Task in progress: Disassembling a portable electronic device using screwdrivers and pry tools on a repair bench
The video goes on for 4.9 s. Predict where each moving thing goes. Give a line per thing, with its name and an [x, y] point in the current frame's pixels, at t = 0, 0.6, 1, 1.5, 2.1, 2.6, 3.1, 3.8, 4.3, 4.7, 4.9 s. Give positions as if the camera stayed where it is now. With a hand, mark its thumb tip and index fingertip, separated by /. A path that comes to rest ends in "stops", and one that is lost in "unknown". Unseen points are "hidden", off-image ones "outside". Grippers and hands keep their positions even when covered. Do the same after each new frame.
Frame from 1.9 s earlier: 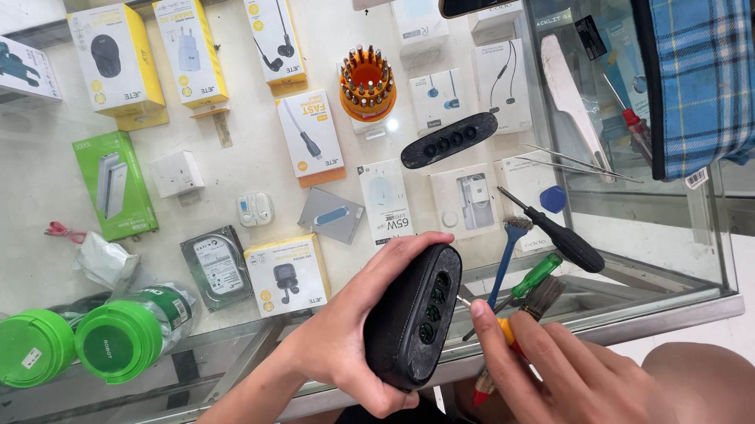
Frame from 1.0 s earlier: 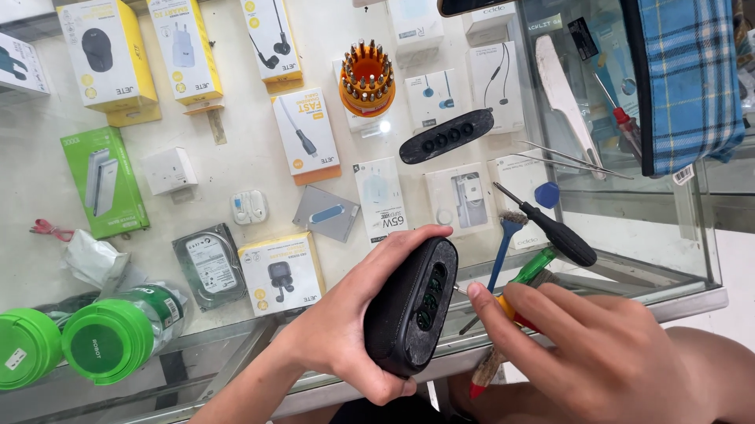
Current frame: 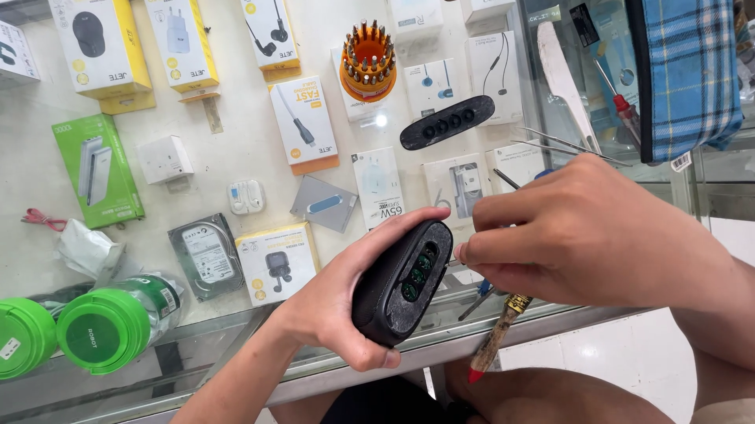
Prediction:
black portable speaker: [402, 283] [403, 286] [403, 289] [403, 291] [411, 300] [412, 294] [430, 301] [432, 328] [455, 328] [476, 322] [476, 321]
red and yellow screwdriver: [505, 257] [501, 253] [497, 257] [494, 251] [532, 264] [518, 285] [522, 276] [546, 312] [552, 318] [550, 330] [550, 328]
left hand: [388, 358]/[443, 214] [387, 359]/[449, 217] [388, 361]/[448, 218] [386, 364]/[452, 220] [393, 375]/[456, 230] [407, 367]/[449, 214] [429, 379]/[463, 211] [427, 421]/[462, 245] [435, 415]/[466, 257] [462, 400]/[477, 261] [463, 394]/[476, 258]
right hand: [477, 253]/[485, 261] [474, 250]/[476, 263] [474, 256]/[487, 266] [478, 254]/[486, 268] [489, 289]/[492, 279] [468, 379]/[479, 276] [489, 280]/[476, 270] [517, 308]/[505, 307] [532, 338]/[515, 318] [508, 342]/[519, 331] [508, 337]/[522, 326]

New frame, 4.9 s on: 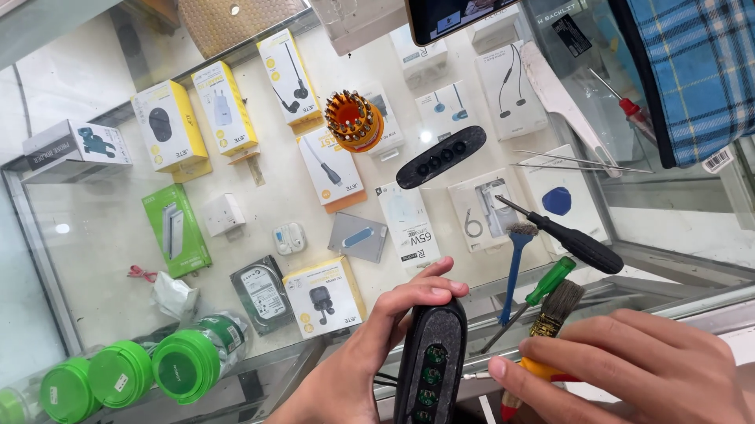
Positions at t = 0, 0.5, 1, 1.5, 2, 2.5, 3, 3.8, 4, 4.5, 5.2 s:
black portable speaker: [431, 369] [425, 354] [434, 338] [432, 324] [427, 324] [420, 323] [422, 325] [428, 320] [425, 320] [406, 312] [423, 296]
red and yellow screwdriver: [537, 367] [531, 348] [514, 332] [517, 330] [504, 313] [511, 311] [502, 302] [507, 295] [494, 297] [550, 234] [600, 194]
left hand: outside/[446, 300] outside/[445, 285] [459, 411]/[444, 264] [456, 380]/[431, 262] [461, 387]/[426, 261] [445, 390]/[419, 256] [442, 392]/[423, 256] [458, 383]/[425, 257] [459, 386]/[421, 257] [452, 371]/[390, 249] [465, 352]/[404, 236]
right hand: [496, 377]/[504, 366] [508, 377]/[491, 343] [504, 363]/[492, 322] [473, 327]/[498, 321] [485, 322]/[473, 310] [494, 345]/[474, 308] [498, 302]/[463, 299] [474, 302]/[490, 304] [488, 293]/[465, 292] [509, 238]/[488, 241] [632, 149]/[618, 159]

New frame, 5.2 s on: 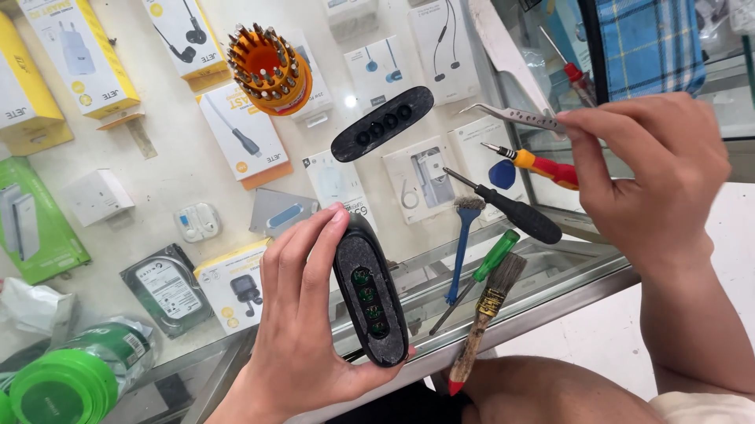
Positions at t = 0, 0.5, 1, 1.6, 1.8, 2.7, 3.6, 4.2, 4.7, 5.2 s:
black portable speaker: [369, 290] [364, 290] [356, 294] [351, 300] [352, 301] [346, 307] [358, 306] stops
curved metal tweezers: [527, 119] [503, 137] [414, 306] [411, 291] [411, 292] [393, 282] [387, 300] [393, 306] [410, 295] [398, 298]
left hand: [418, 346]/[342, 219] [397, 377]/[333, 213] [394, 369]/[334, 217] [383, 364]/[332, 218] [384, 362]/[337, 224] [386, 390]/[330, 233] [395, 373]/[338, 237] [394, 376]/[339, 239] [398, 387]/[338, 241] [394, 371]/[338, 242]
right hand: [577, 113]/[564, 124] [507, 164]/[525, 147] [467, 301]/[438, 288] [484, 293]/[426, 281] [481, 288]/[428, 285] [420, 271]/[416, 274] [448, 298]/[406, 290] [430, 309]/[407, 295] [415, 288]/[409, 284] [412, 287]/[403, 288]

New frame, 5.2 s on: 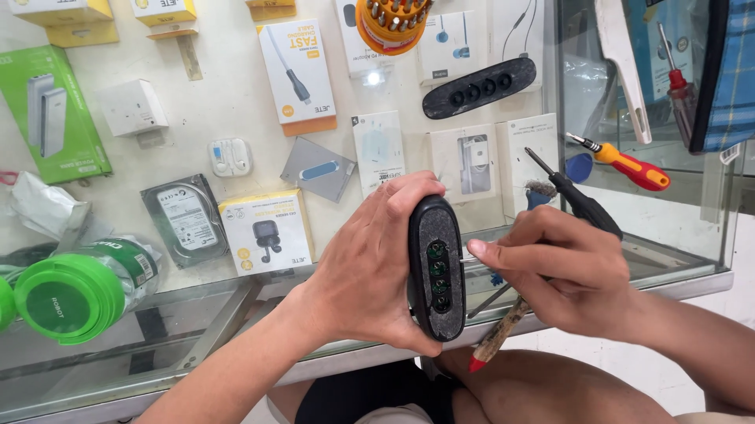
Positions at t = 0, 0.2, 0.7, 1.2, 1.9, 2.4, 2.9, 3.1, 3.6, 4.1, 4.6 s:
black portable speaker: [436, 269] [437, 268] [436, 271] [434, 265] [451, 312] [455, 306] [463, 336] [460, 326] [462, 332] [449, 356] [456, 312]
curved metal tweezers: [501, 259] [503, 259] [506, 251] [491, 254] [504, 287] [507, 291] [518, 288] [510, 289] [533, 314] [531, 329] [548, 301]
left hand: [453, 335]/[435, 195] [453, 335]/[434, 193] [460, 344]/[437, 195] [456, 332]/[432, 187] [459, 413]/[468, 227] [494, 395]/[443, 217] outside/[480, 245] outside/[465, 234] outside/[481, 239] [372, 410]/[530, 339] [419, 327]/[495, 273]
right hand: [489, 256]/[483, 255] [480, 269]/[473, 253] [512, 248]/[475, 252] [505, 253]/[484, 249] [522, 283]/[499, 279] [518, 282]/[515, 286] [513, 292]/[511, 286] [511, 295]/[529, 282] [545, 315]/[551, 303] [543, 331]/[531, 326] [566, 312]/[556, 289]

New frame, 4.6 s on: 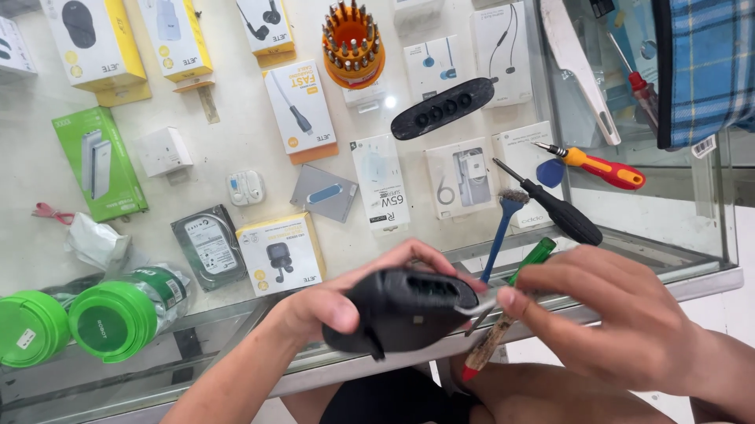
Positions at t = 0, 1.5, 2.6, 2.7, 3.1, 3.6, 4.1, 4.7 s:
black portable speaker: [401, 312] [388, 284] [380, 267] [382, 268] [389, 273] [388, 272] [400, 264] [409, 244]
curved metal tweezers: [498, 302] hidden [455, 332] [452, 329] [450, 327] [460, 317] [496, 291] [500, 283]
left hand: [354, 322]/[449, 278] [400, 265]/[418, 252] [371, 257]/[392, 225] [371, 260]/[394, 227] [375, 263]/[397, 232] [371, 261]/[398, 238] [373, 267]/[408, 218] [394, 282]/[395, 228]
right hand: [518, 312]/[502, 289] [427, 314]/[456, 307] [475, 319]/[465, 311] [428, 377]/[458, 316] [427, 368]/[452, 318] [478, 322]/[468, 300] [506, 278]/[512, 270] [510, 271]/[514, 260]

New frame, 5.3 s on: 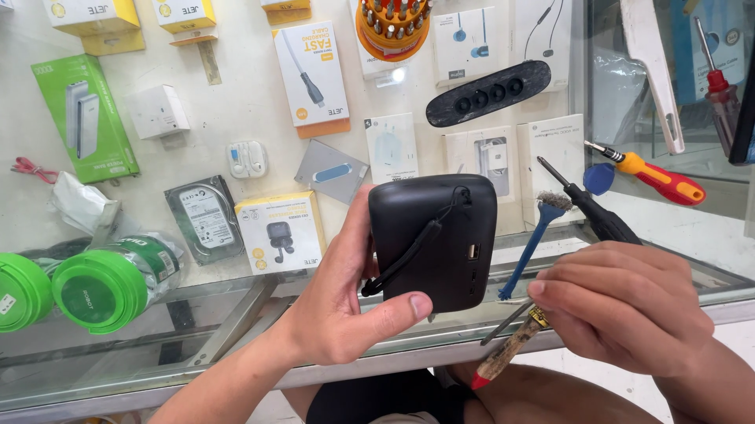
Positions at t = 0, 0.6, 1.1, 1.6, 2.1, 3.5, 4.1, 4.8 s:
black portable speaker: [433, 244] [433, 237] [431, 233] [423, 215] [426, 205] [439, 239] [431, 234] [433, 233]
curved metal tweezers: [527, 304] [522, 280] [518, 275] [511, 249] [510, 245] [539, 302] [537, 305] [596, 256]
left hand: [425, 297]/[423, 217] [429, 295]/[419, 211] [429, 293]/[416, 208] [432, 280]/[398, 197] [438, 272]/[401, 200] [408, 287]/[409, 240] [415, 290]/[422, 234] [412, 269]/[434, 234]
right hand: [538, 283]/[542, 283] [530, 282]/[530, 272] [526, 270]/[527, 265] [518, 246]/[509, 245] [525, 242]/[509, 229] [554, 274]/[557, 276] [546, 281]/[539, 288] [552, 282]/[547, 296]

